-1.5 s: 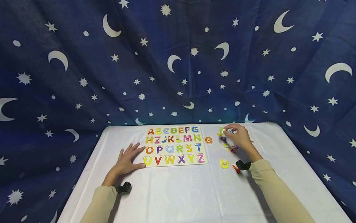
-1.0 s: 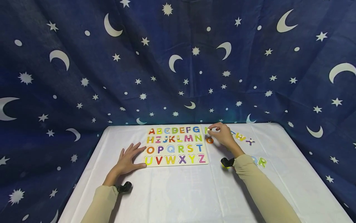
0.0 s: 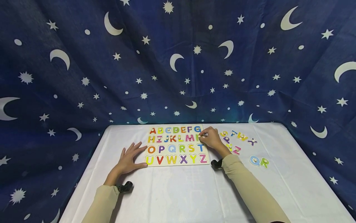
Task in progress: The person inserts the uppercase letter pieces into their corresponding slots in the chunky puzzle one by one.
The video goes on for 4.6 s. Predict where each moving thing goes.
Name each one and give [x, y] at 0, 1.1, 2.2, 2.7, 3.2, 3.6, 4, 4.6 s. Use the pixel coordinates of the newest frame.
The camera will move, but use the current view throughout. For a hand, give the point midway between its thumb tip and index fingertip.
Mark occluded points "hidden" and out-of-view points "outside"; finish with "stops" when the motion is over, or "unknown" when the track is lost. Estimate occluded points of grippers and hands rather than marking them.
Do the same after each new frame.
orange letter O piece: [211, 140] [211, 140] [211, 140] [211, 140] [211, 140] [211, 139] [211, 139] [192, 134]
right hand: [201, 138] [203, 136] [234, 134] [221, 135] [213, 139] [213, 140] [213, 139] [194, 134]

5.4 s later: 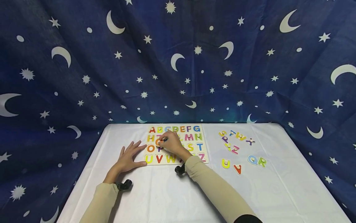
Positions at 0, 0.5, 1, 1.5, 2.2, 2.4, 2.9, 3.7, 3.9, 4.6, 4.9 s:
orange letter O piece: [159, 142] [150, 148] stops
purple letter P piece: [225, 139] [225, 139] [225, 139] [225, 139] [225, 139] [225, 139] [225, 139] [225, 139] [225, 138] [222, 135] [214, 133]
right hand: [159, 142] [150, 148] [150, 149] [151, 145] [185, 133] [198, 131] [223, 134] [227, 139] [227, 139] [224, 135] [216, 133]

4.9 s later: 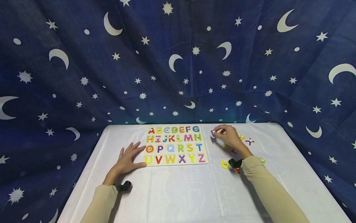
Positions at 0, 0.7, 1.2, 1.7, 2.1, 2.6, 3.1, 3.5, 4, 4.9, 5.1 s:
purple letter P piece: [213, 133] [184, 135] [167, 140] [159, 145] [159, 148] stops
right hand: [215, 133] [185, 135] [167, 140] [159, 145] [159, 148] [160, 149] [160, 148] [167, 141] [183, 139] [237, 147] [243, 149]

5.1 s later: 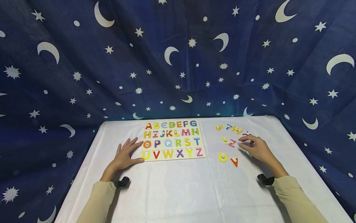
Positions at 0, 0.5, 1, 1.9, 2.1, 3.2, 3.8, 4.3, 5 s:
light blue letter Q piece: [249, 152] [248, 151] [248, 151] [238, 141] [231, 137] [178, 136] [167, 143] stops
right hand: [241, 143] [250, 151] [251, 153] [241, 142] [233, 137] [178, 136] [168, 142] stops

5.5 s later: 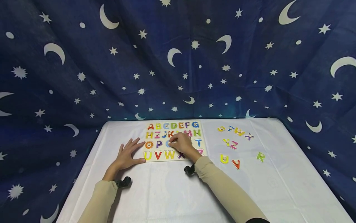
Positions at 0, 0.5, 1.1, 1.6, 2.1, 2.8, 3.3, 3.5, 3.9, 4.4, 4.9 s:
green letter R piece: [261, 157] [261, 157] [261, 157] [261, 157] [261, 157] [260, 156] [260, 155] [260, 155] [260, 156] [256, 152] [227, 138]
right hand: [169, 144] [170, 144] [170, 144] [175, 141] [200, 135] [255, 152] [263, 156] [263, 157] [263, 156] [259, 151] [230, 138]

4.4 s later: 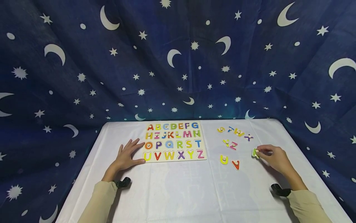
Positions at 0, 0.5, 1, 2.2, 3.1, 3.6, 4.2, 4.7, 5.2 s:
green letter R piece: [255, 153] [227, 139] [201, 134] [179, 144] stops
right hand: [259, 152] [229, 138] [202, 133] [179, 143] [181, 142] [208, 128] [222, 130] stops

